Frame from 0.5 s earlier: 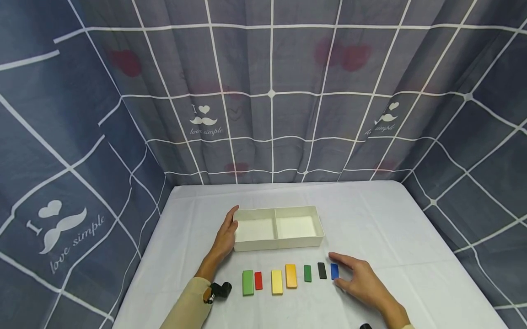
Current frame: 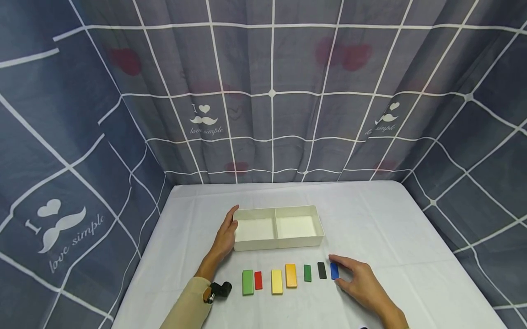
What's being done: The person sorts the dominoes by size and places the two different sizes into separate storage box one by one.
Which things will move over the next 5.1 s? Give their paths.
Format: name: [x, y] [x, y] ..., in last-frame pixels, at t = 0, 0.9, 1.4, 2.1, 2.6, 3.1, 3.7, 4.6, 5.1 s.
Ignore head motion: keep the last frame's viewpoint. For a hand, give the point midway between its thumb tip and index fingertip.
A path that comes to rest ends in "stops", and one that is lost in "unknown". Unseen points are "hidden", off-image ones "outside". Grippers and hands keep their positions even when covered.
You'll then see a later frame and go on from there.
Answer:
small blue domino: [334, 271] [336, 264] [337, 252] [329, 237] [319, 228] [307, 222] [293, 223] [283, 226] [281, 228]
right hand: [333, 271] [335, 265] [336, 254] [327, 238] [317, 230] [303, 224] [290, 224] [278, 228] [277, 229]

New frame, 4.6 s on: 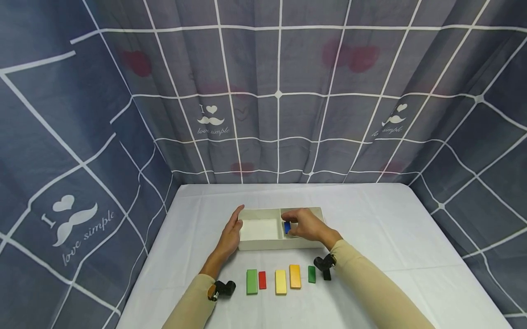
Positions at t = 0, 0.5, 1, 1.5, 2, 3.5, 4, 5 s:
right hand: [283, 228] [282, 229] [281, 229] [281, 227] [287, 224] [320, 237] [326, 246] [324, 270]

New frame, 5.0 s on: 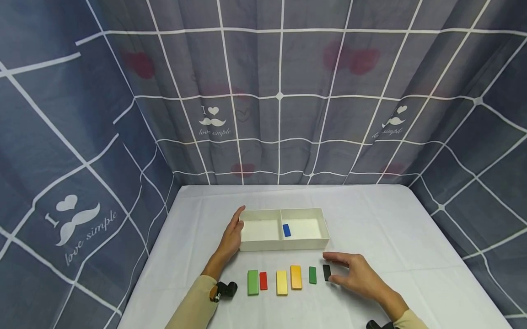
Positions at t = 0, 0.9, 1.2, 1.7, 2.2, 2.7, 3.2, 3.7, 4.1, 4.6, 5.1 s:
small black domino: [327, 272] [327, 274] [328, 273] [330, 265] [332, 250] [323, 235] [311, 225] [302, 222] [300, 223] [297, 226] [295, 227]
right hand: [325, 271] [326, 276] [326, 275] [330, 267] [332, 250] [323, 236] [310, 226] [301, 222] [298, 223] [295, 225] [293, 227]

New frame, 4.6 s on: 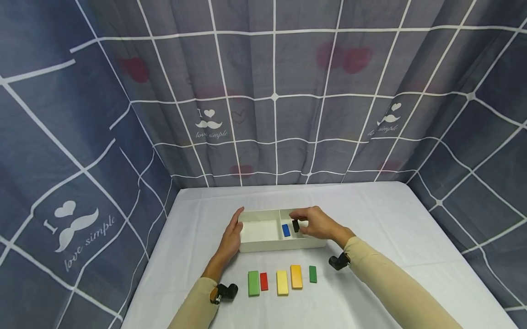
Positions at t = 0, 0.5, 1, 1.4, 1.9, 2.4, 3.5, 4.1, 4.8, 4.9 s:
right hand: [294, 225] [292, 227] [291, 229] [290, 230] [286, 231] [286, 230] [294, 223] [301, 224] [313, 230] [315, 232]

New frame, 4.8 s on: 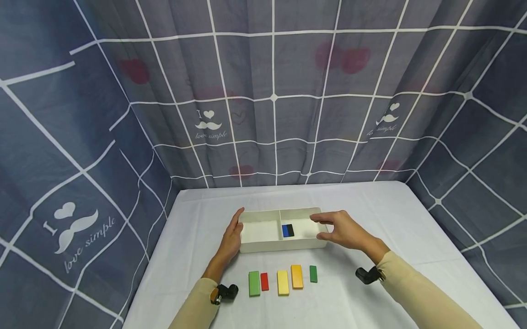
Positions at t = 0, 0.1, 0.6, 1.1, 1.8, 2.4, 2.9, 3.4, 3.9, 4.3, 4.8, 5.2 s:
small dark green domino: [313, 273] [313, 273] [313, 273] [313, 273] [313, 273] [313, 273] [313, 275] [314, 272] [319, 262] [322, 252] [324, 234] [319, 224]
right hand: [313, 230] [315, 231] [320, 241] [321, 252] [317, 268] [311, 277] [311, 277] [313, 274] [319, 264] [321, 254] [324, 236] [318, 226]

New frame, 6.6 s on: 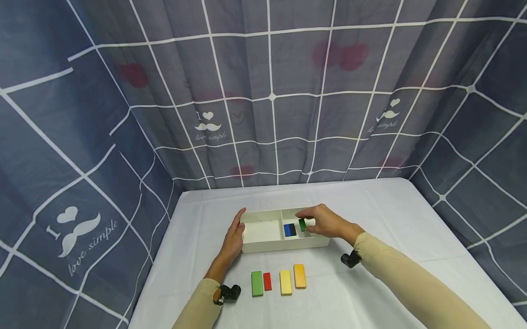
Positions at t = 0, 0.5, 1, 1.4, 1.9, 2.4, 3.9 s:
right hand: [300, 225] [297, 227] [297, 228] [296, 230] [295, 228] [296, 221] [284, 240]

